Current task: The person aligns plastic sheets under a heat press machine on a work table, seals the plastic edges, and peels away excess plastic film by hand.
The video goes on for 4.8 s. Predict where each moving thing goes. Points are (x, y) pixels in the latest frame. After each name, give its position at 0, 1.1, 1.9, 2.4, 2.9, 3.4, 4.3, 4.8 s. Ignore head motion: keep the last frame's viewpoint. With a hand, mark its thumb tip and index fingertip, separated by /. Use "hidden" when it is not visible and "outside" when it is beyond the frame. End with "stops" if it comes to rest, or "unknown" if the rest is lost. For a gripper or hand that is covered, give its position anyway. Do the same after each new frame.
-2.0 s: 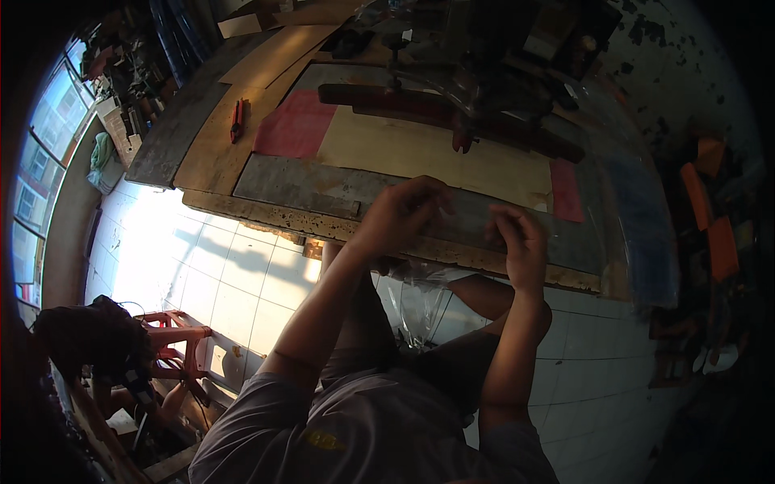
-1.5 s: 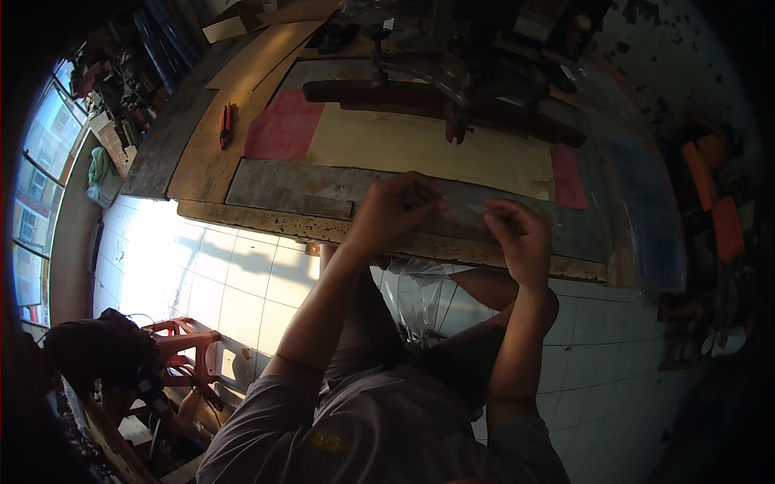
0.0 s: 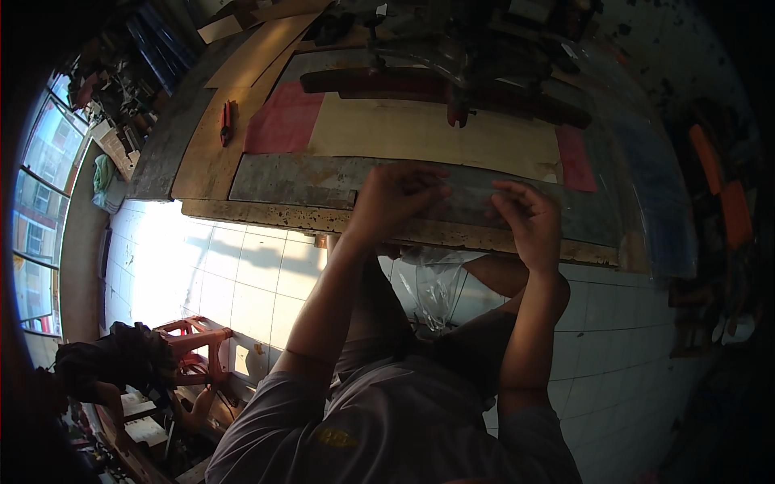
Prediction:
clear plastic sheet: (448, 242) (440, 212) (439, 223) (443, 219) (442, 222) (443, 218) (446, 212) (449, 210)
left hand: (443, 193)/(442, 176) (435, 133)/(430, 127) (427, 163)/(439, 141) (434, 180)/(434, 137) (446, 172)/(439, 135) stops
right hand: (495, 198)/(493, 185) (477, 136)/(479, 131) (468, 169)/(460, 140) (463, 184)/(468, 145) (461, 163)/(470, 126) (464, 152)/(472, 125) (459, 164)/(472, 134) (459, 164)/(469, 131)

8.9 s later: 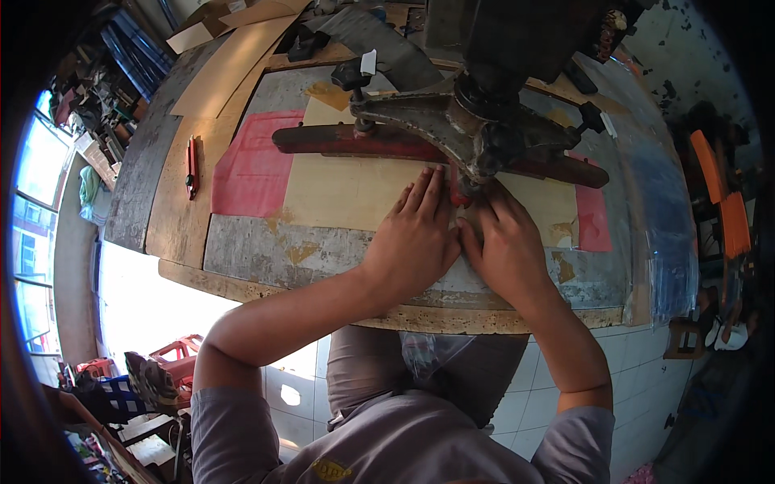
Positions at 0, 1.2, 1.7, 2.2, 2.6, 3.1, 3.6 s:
flat brown cardboard sheet: (228, 68) (228, 68) (228, 68) (228, 68) (228, 68) (227, 59) (229, 49)
left hand: (452, 230)/(443, 188) (454, 223)/(444, 178) (295, 293)/(283, 268) (259, 293)/(240, 270) (206, 131)/(195, 125) (215, 106)/(213, 98) (206, 94)/(205, 91)
right hand: (467, 224)/(480, 185) (472, 218)/(482, 180) (512, 320)/(526, 291) (501, 312)/(534, 305) (502, 317)/(534, 306) (493, 335)/(532, 316) unknown

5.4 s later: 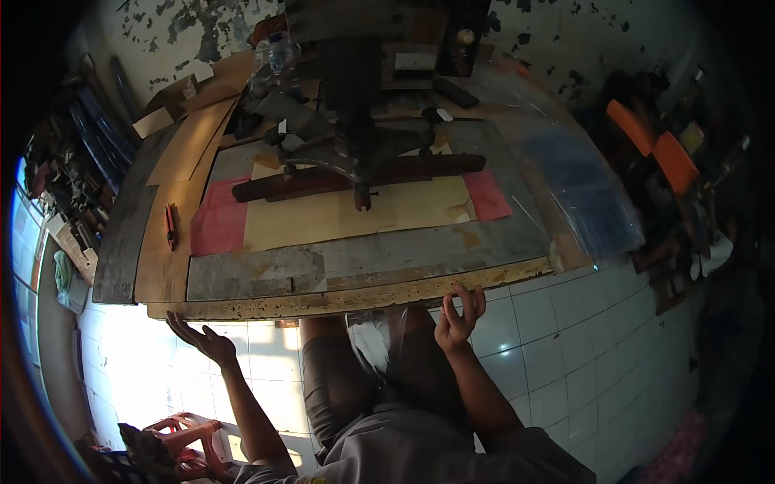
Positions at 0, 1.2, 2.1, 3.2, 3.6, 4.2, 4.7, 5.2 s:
clear plastic sheet: (373, 281) (385, 346) (390, 354) (386, 349) (388, 348) (390, 344) (396, 346) (380, 392)
left hand: (203, 326)/(172, 313) (367, 332)/(352, 305) (358, 340)/(368, 316) (366, 311)/(379, 292) (367, 310)/(378, 290) (369, 306)/(381, 280) (333, 293)/(360, 261) (360, 394)/(342, 351)
right hand: (444, 307)/(444, 294) (412, 336)/(420, 308) (457, 330)/(454, 334) (487, 324)/(453, 280) (485, 321)/(457, 290) (463, 329)/(449, 308) (435, 344)/(432, 336) (437, 410)/(424, 399)

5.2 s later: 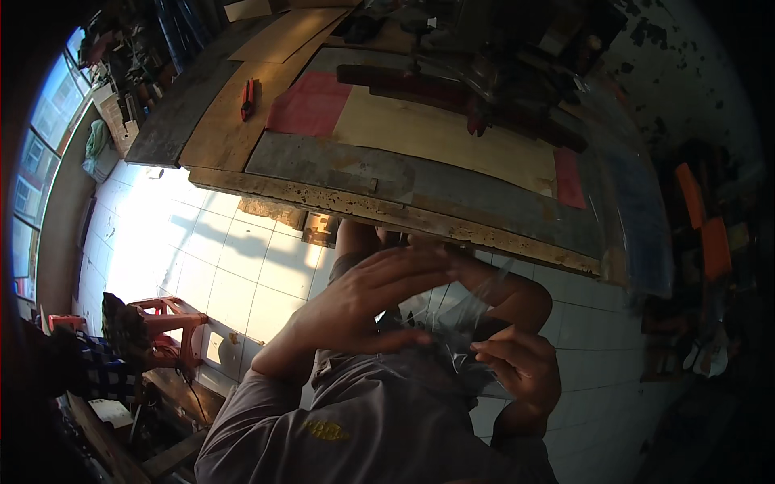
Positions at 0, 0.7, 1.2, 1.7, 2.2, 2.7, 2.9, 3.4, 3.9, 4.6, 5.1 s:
clear plastic sheet: (453, 317) (428, 322) (434, 297) (434, 305) (468, 299) (466, 301) stops
left hand: (428, 314)/(435, 260) (417, 305)/(413, 312) (413, 258)/(422, 282) (416, 250)/(435, 264) (463, 284)/(462, 284) (451, 301)/(454, 302) (453, 306)/(456, 307) (457, 311)/(459, 312) (455, 310)/(457, 311) (461, 294)/(468, 292) (465, 303)/(475, 290)
right hand: (477, 360)/(476, 343) (481, 322)/(491, 298) (489, 309)/(491, 302) (506, 313)/(504, 315) (558, 320)/(541, 301) (556, 314)/(529, 271) (552, 313)/(526, 271) (538, 305)/(527, 276) (548, 298)/(529, 253) (534, 301)/(522, 276) (464, 319)/(483, 270)

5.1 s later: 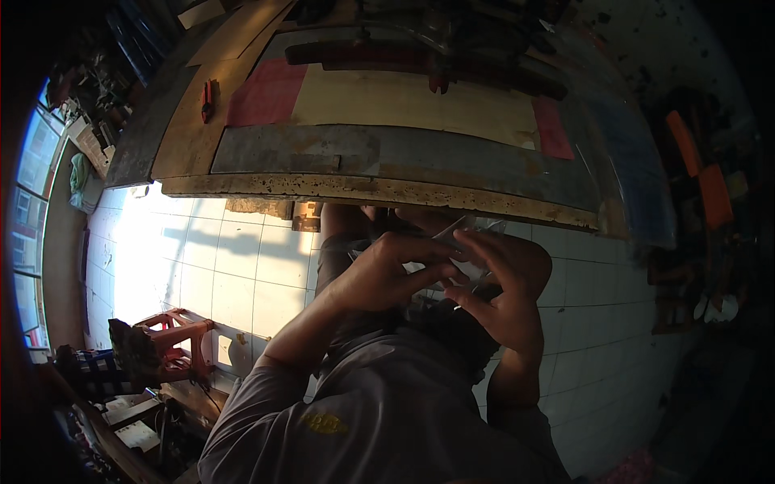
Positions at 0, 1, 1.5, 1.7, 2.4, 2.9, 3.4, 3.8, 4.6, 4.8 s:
clear plastic sheet: (446, 276) (452, 275) (461, 275) (460, 268) (456, 263) (453, 223) (449, 213) stops
left hand: (449, 274)/(458, 259) (438, 276)/(431, 259) (413, 272)/(409, 265) (400, 257)/(395, 253) (387, 250)/(392, 230) (391, 153)/(388, 125) (385, 158)/(383, 133) stops
right hand: (451, 292)/(464, 236) (496, 254)/(502, 245) (524, 263)/(528, 248) (539, 247)/(539, 237) (560, 235)/(556, 230) (553, 179)/(549, 177) (568, 187)/(557, 177) stops

